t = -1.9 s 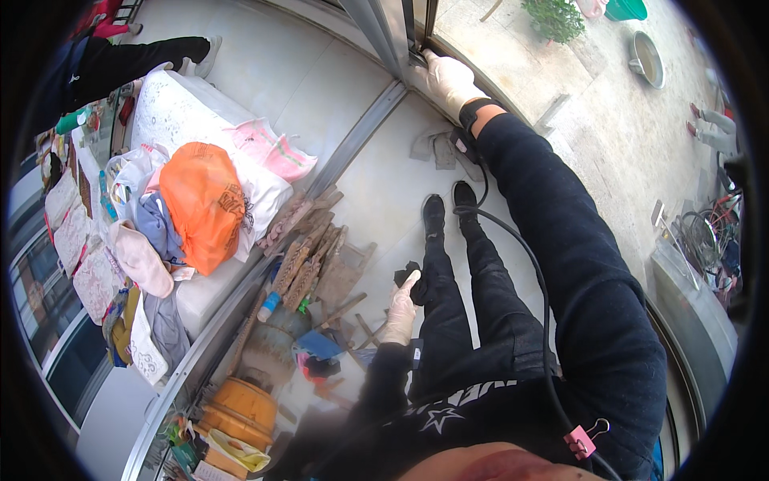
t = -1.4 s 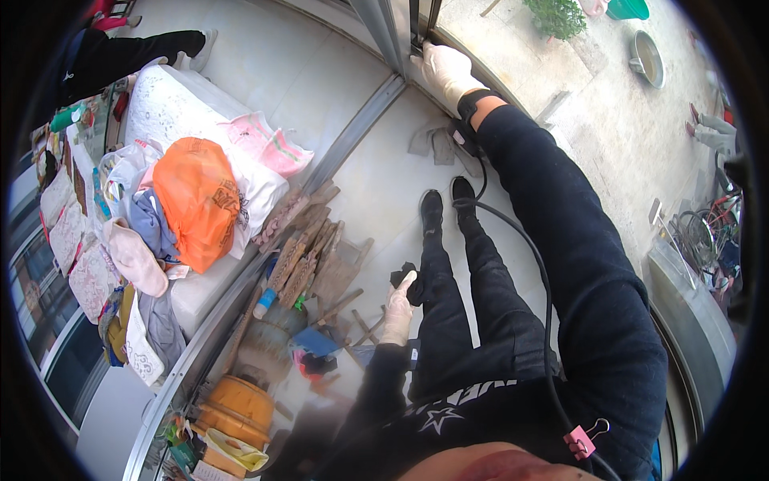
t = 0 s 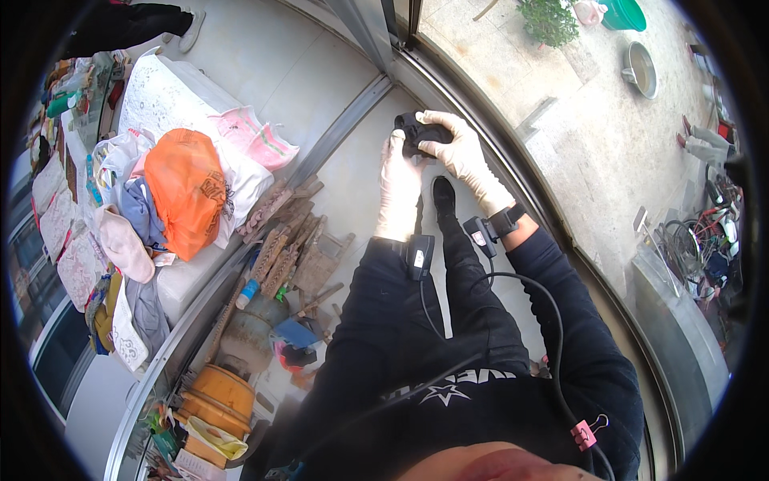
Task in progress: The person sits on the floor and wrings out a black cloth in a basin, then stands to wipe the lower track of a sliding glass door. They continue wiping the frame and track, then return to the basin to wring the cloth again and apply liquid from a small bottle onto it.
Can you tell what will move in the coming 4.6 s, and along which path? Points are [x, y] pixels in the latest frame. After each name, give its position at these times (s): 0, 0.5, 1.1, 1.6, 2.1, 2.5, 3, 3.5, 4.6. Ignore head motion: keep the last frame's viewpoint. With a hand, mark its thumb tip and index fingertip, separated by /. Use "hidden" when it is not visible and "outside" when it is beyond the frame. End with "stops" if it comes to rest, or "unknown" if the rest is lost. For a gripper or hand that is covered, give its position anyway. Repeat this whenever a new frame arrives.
black cloth: [421, 133] [421, 167] [444, 139] [450, 144] [453, 154] [478, 186] [528, 259] hidden [540, 242]
left hand: [409, 135]/[404, 127] [385, 156]/[397, 150] [443, 132]/[435, 112] [444, 121]/[446, 111] [444, 145]/[442, 131] [477, 173]/[477, 154] [485, 248]/[494, 240] [329, 279]/[333, 273] [345, 299]/[349, 294]
right hand: [424, 146]/[426, 118] [425, 185]/[433, 155] [425, 73]/[415, 51] [429, 80]/[428, 72] [441, 95]/[437, 83] [471, 123]/[465, 100] [545, 224]/[546, 208] [414, 67]/[417, 57] [553, 246]/[557, 236]

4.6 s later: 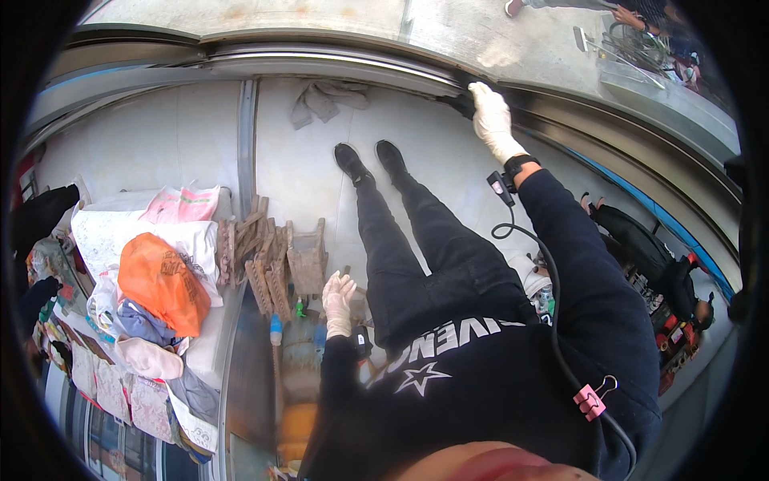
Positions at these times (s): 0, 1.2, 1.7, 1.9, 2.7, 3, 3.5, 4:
black cloth: [463, 103] [376, 83] [435, 139] [454, 161] [418, 211] [405, 164] [274, 73] [300, 53]
left hand: [333, 278]/[338, 272] [340, 276]/[343, 271] [345, 240]/[347, 231] [372, 212]/[372, 200] [390, 200]/[393, 190] [421, 200]/[407, 175] [291, 243]/[296, 226] [274, 267]/[278, 260]
right hand: [478, 99]/[474, 87] [395, 90]/[384, 68] [451, 122]/[437, 115] [460, 148]/[460, 145] [435, 196]/[432, 199] [410, 180]/[405, 158] [296, 88]/[278, 69] [321, 62]/[315, 50]

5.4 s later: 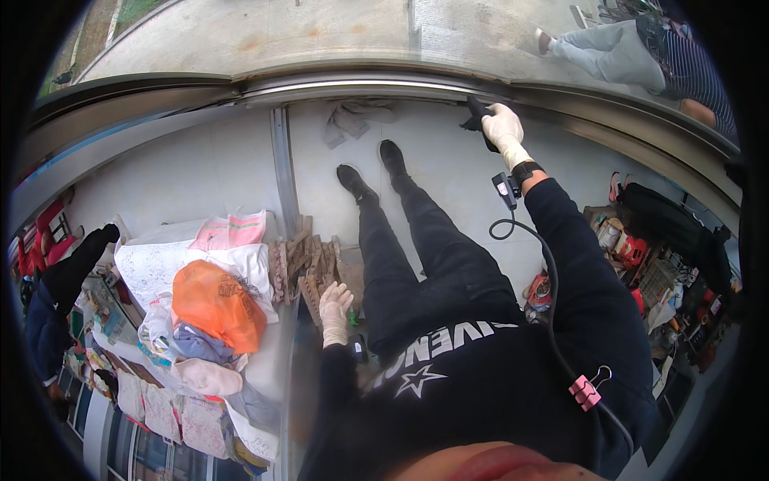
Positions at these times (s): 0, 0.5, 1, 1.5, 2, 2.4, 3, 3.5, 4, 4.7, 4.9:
black cloth: [478, 117] [497, 114] [380, 100] [500, 102] [500, 95] [498, 100] [505, 117] [500, 102] [504, 99] [510, 122] [499, 122]
left hand: [335, 288]/[336, 283] [336, 284]/[338, 278] [337, 280]/[340, 275] [345, 281]/[348, 276] [347, 283]/[349, 278] [351, 282]/[352, 277] [355, 291]/[354, 286] [349, 283]/[348, 276] [354, 296]/[354, 291] stops
right hand: [489, 115]/[492, 111] [495, 100]/[498, 97] [386, 100]/[380, 87] [500, 106]/[500, 92] [507, 102]/[504, 100] [502, 106]/[501, 96] [499, 95]/[507, 95] [504, 101]/[504, 100] [504, 102]/[508, 96] [497, 102]/[497, 92] [496, 100]/[495, 101]

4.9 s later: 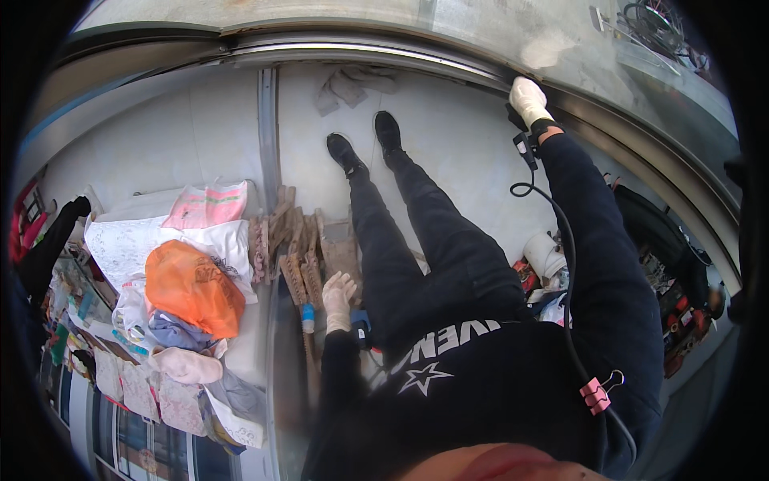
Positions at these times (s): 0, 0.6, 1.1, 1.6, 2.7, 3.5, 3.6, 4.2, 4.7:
black cloth: [515, 114] hidden hidden [259, 57] [317, 131] [251, 51] [243, 47] [300, 75] [356, 85]
left hand: [340, 278]/[340, 271] [345, 279]/[345, 271] [356, 273]/[354, 267] [350, 271]/[351, 263] [308, 138]/[311, 123] [280, 90]/[285, 76] [275, 87]/[280, 73] [303, 81]/[293, 69] [345, 80]/[348, 70]
right hand: [517, 91]/[515, 91] [417, 62]/[416, 59] [357, 56]/[359, 57] [265, 57]/[261, 53] [336, 132]/[329, 128] [251, 56]/[253, 44] [247, 54]/[248, 43] [245, 58]/[246, 47] [314, 51]/[314, 46]

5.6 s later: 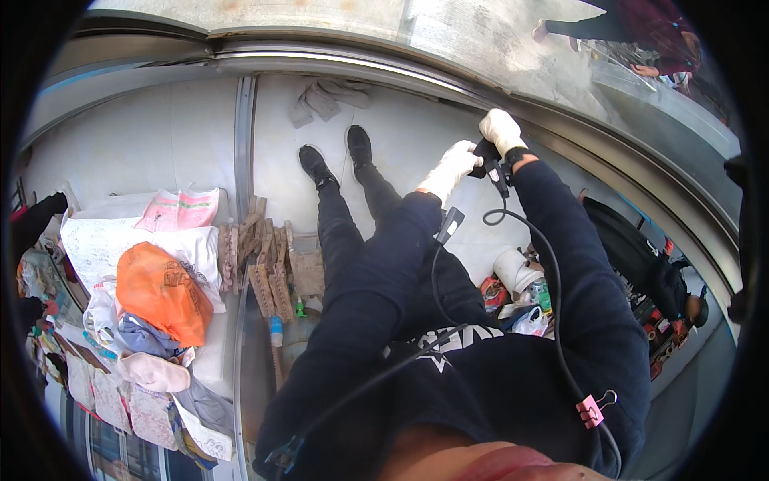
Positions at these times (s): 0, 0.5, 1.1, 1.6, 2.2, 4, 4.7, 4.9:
black cloth: [484, 155] [459, 165] [479, 118] [472, 133] [442, 136] [469, 105] [456, 105] [465, 111]
left hand: [479, 164]/[480, 156] [448, 174]/[451, 160] [470, 125]/[472, 115] [465, 125]/[467, 112] [436, 144]/[443, 135] [330, 213]/[333, 202] [334, 219]/[335, 210] [333, 220]/[334, 210]
right hand: [484, 123]/[486, 126] [458, 141]/[465, 126] [482, 108]/[500, 97] [476, 101]/[478, 94] [451, 124]/[447, 109] [489, 108]/[485, 97] [468, 103]/[481, 92] [493, 110]/[494, 101]

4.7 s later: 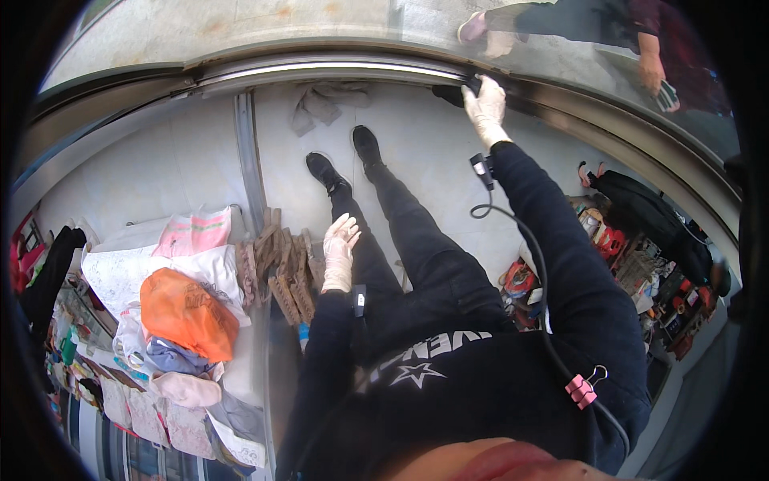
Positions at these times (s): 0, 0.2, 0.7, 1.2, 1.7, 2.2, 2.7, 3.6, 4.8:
black cloth: [455, 93] [466, 97] [464, 97] [463, 95] [453, 93] [391, 156] [410, 190] [401, 202] hidden
left hand: [345, 225]/[346, 215] [344, 226]/[345, 216] [343, 235]/[344, 225] [337, 239]/[338, 229] [336, 240]/[338, 229] [324, 212]/[327, 195] [404, 183]/[407, 177] [393, 182]/[399, 178] [293, 222]/[298, 217]
right hand: [468, 88]/[480, 75] [495, 93]/[495, 83] [498, 91]/[493, 82] [496, 93]/[497, 84] [472, 85]/[478, 75] [413, 151]/[410, 124] [416, 180]/[410, 152] [429, 169]/[415, 158] [494, 87]/[493, 85]

